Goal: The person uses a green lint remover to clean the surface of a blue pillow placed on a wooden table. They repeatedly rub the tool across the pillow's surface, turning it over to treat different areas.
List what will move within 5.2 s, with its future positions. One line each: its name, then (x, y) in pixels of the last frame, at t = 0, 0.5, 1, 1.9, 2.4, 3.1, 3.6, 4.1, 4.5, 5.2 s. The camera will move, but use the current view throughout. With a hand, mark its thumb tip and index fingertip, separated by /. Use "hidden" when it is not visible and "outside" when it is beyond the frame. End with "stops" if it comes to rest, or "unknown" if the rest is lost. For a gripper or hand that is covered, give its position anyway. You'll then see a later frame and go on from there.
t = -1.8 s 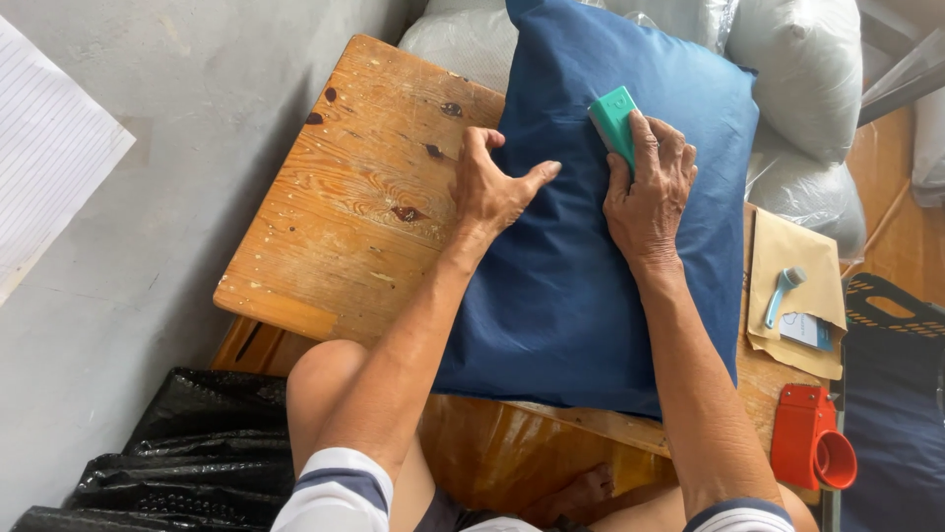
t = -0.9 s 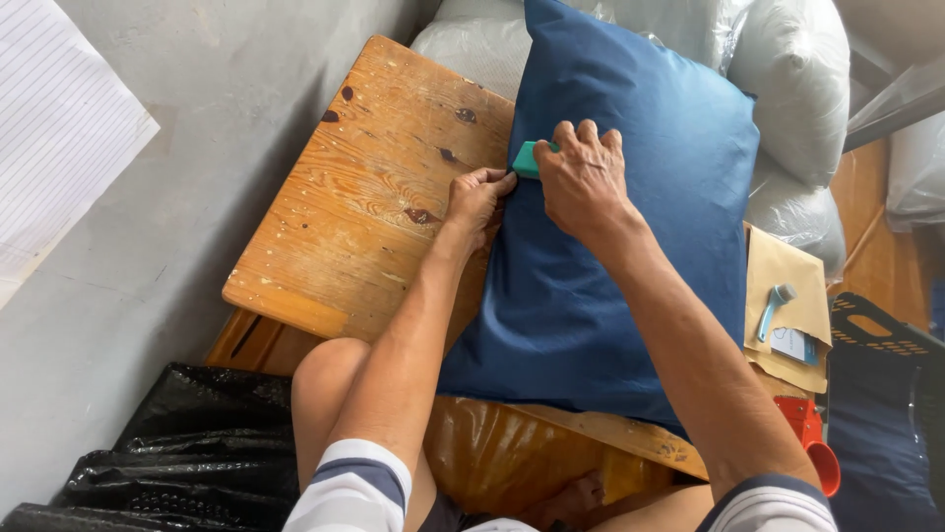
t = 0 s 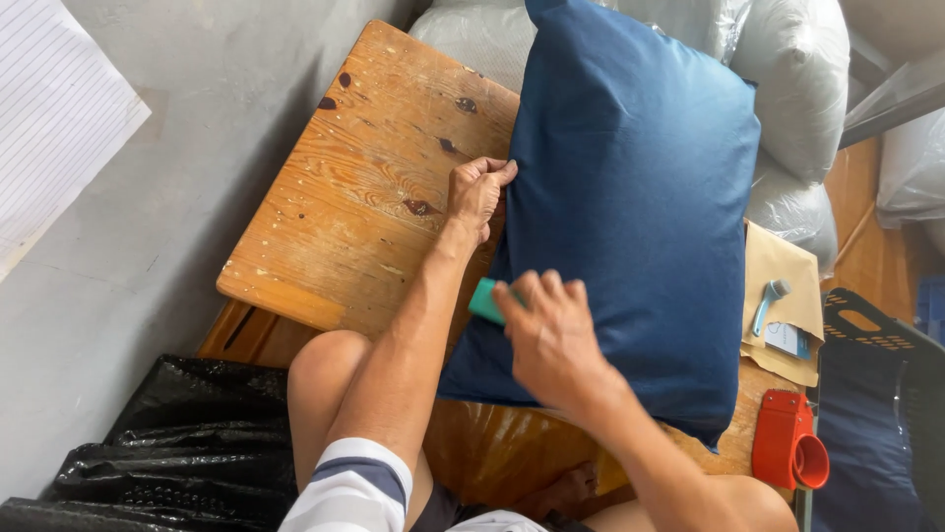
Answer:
blue pillow: (620, 210) (625, 205) (631, 202) (622, 214) (629, 216) (630, 224) (634, 233) (641, 241) (640, 250) (647, 217)
green lint remover brush: (499, 303) (619, 316) (629, 258) (464, 385) (598, 301) (524, 392) (622, 360) (520, 309) (523, 332) (529, 375)
left hand: (517, 161)/(515, 164) (574, 190)/(550, 191) (542, 158)/(526, 186) (506, 164)/(503, 176) (535, 183)/(519, 196) (521, 186)/(505, 197) (545, 220)/(478, 187) (542, 208)/(523, 172) (607, 315)/(647, 243) (633, 311)/(663, 226)
right hand: (513, 331)/(497, 295) (616, 340)/(638, 304) (629, 284)/(643, 244) (464, 407)/(463, 374) (600, 320)/(613, 281) (528, 408)/(523, 380) (627, 381)/(646, 344) (531, 325)/(535, 300) (498, 362)/(498, 350) (536, 394)/(545, 357)

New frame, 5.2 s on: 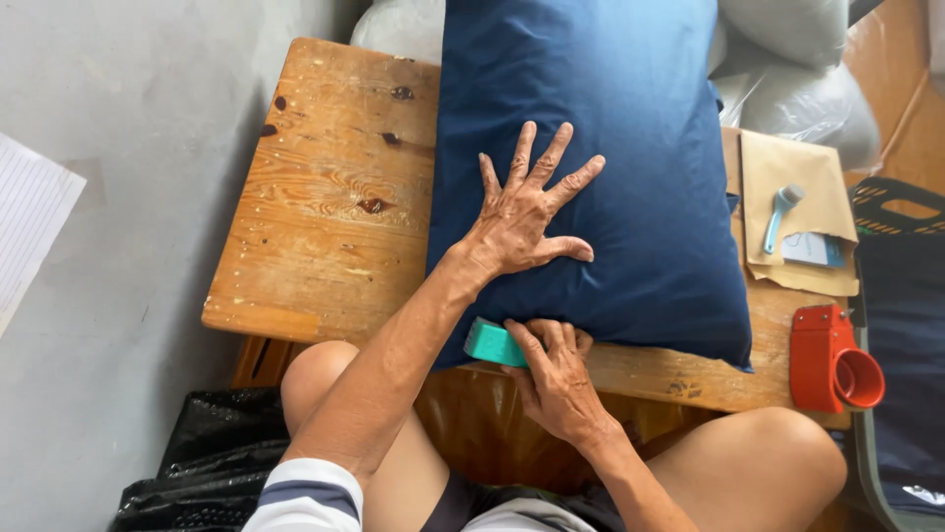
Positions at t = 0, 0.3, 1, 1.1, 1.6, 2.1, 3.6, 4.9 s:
blue pillow: (583, 155) (596, 125) (589, 152) (587, 151) (593, 154) (593, 165) (604, 160) (581, 170)
green lint remover brush: (498, 344) (505, 284) (463, 290) (456, 296) (428, 389) (527, 296) (696, 266) (590, 324)
left hand: (595, 257)/(601, 160) (598, 209)/(608, 114) (585, 233)/(591, 128) (586, 232)/(585, 127) (592, 227)/(589, 136) (589, 225)/(587, 142) (602, 299)/(579, 297) (545, 323)/(551, 321)
right hand: (510, 362)/(508, 323) (508, 306)/(511, 261) (470, 299)/(473, 256) (460, 311)/(464, 261) (466, 401)/(424, 361) (550, 301)/(533, 288) (681, 295)/(713, 247) (598, 348)/(597, 316)

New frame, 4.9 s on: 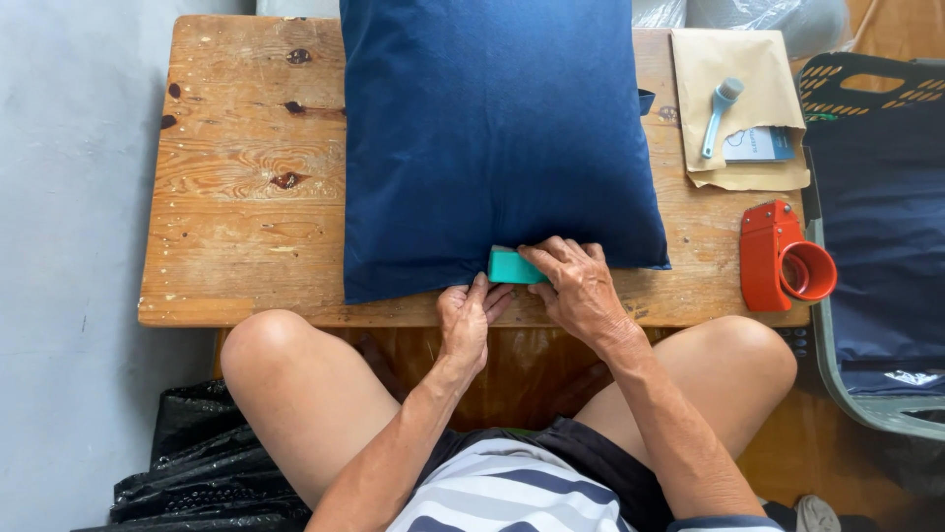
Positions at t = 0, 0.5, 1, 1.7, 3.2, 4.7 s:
green lint remover brush: (518, 266) (485, 216) (488, 273) (558, 239) (589, 306) (613, 240)
left hand: (485, 273)/(495, 270) (483, 276)/(493, 272) (433, 258)/(482, 259) (518, 261)/(521, 261) (501, 268)/(498, 264) (497, 277)/(503, 279)
right hand: (531, 289)/(521, 257) (494, 234)/(489, 203) (501, 297)/(492, 264) (573, 235)/(564, 231) (617, 319)/(588, 294) (590, 248)/(650, 210)

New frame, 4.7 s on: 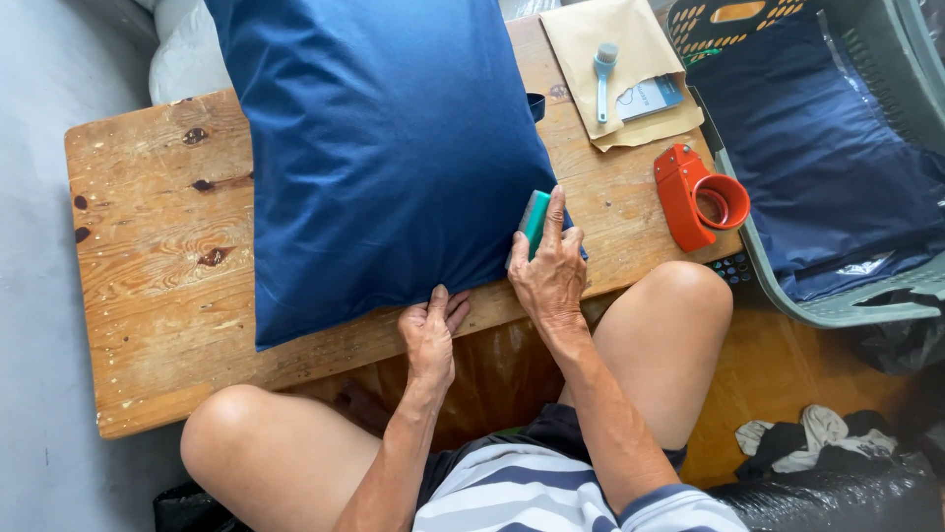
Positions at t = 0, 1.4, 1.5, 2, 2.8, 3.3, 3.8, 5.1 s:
blue pillow: (391, 126) (378, 120) (378, 120) (387, 108) (367, 136) (402, 121) (382, 135) (337, 125)
green lint remover brush: (536, 223) (399, 173) (391, 189) (432, 260) (378, 217) (420, 328) (505, 243) (343, 222)
left hand: (444, 289)/(453, 288) (527, 302)/(537, 307) (531, 337)/(535, 327) (368, 252)/(337, 272) (305, 225)/(342, 244) (348, 229)/(352, 235) (340, 241)/(349, 251) (343, 119)/(329, 54)
right hand: (518, 237)/(560, 186) (419, 201)/(409, 145) (410, 211)/(398, 162) (438, 280)/(432, 241) (403, 235)/(368, 199) (434, 348)/(412, 314) (496, 257)/(514, 215) (372, 223)/(336, 213)

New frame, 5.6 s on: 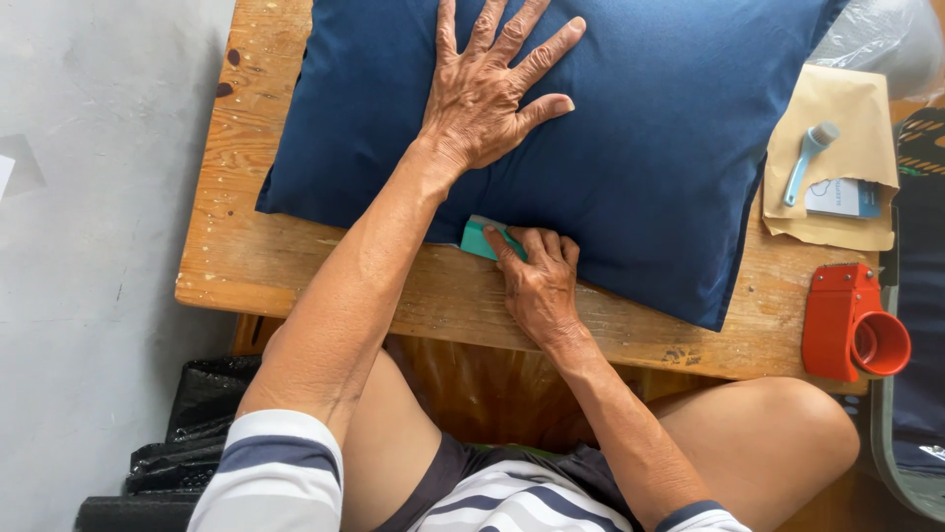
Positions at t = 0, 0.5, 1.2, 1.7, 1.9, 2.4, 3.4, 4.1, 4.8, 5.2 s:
green lint remover brush: (492, 239) (564, 179) (576, 241) (581, 265) (579, 288) (625, 257) (655, 294) (714, 254) (667, 253) (678, 149)
left hand: (573, 101)/(580, 25) (564, 66)/(581, 22) (588, 155)/(584, 40) (591, 166)/(586, 47) (587, 170)/(583, 50) (590, 172)/(586, 49) (590, 178)/(588, 57) (588, 173)/(588, 51) (393, 66)/(303, 23) (433, 178)/(304, 125)
right hand: (520, 252)/(488, 230) (577, 198)/(582, 160) (593, 261)/(594, 225) (596, 274)/(594, 261) (597, 310)/(591, 272) (649, 269)/(640, 253) (691, 312)/(673, 286) (691, 266)/(726, 271) (663, 274)/(702, 239) (665, 178)/(703, 128)

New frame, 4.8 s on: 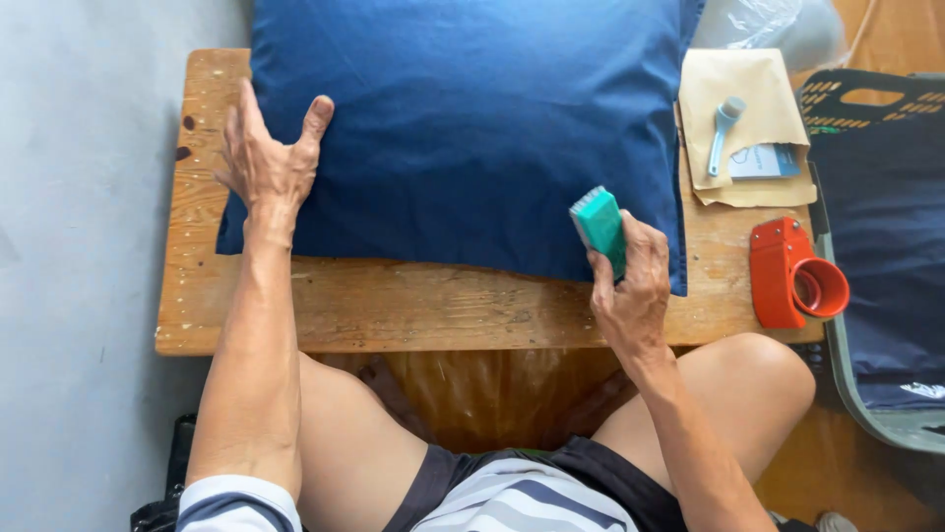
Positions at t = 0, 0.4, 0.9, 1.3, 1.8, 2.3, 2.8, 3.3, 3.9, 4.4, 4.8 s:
blue pillow: (465, 100) (459, 121) (443, 129) (443, 126) (432, 121) (434, 122) (431, 121) (425, 124) (426, 131) stops
green lint remover brush: (601, 229) (587, 134) (469, 246) (476, 280) (379, 263) (401, 335) (411, 279) (467, 191) (478, 288) (469, 232) (406, 285)
left hand: (325, 102)/(243, 79) (373, 193)/(253, 166) (369, 196)/(262, 172) (376, 195)/(255, 141) (333, 182)/(322, 128) (342, 178)/(328, 123) (363, 191)/(330, 134) (375, 191)/(333, 132) (375, 192)/(335, 130) (376, 189)/(339, 128) (371, 185)/(333, 126)
right hand: (602, 249)/(626, 211) (583, 162)/(602, 112) (481, 254)/(468, 228) (502, 292)/(479, 266) (396, 271)/(383, 243) (424, 346)/(393, 313) (443, 291)/(411, 267) (485, 202)/(477, 175) (509, 291)/(475, 272) (462, 255)/(479, 225) (422, 301)/(419, 268)

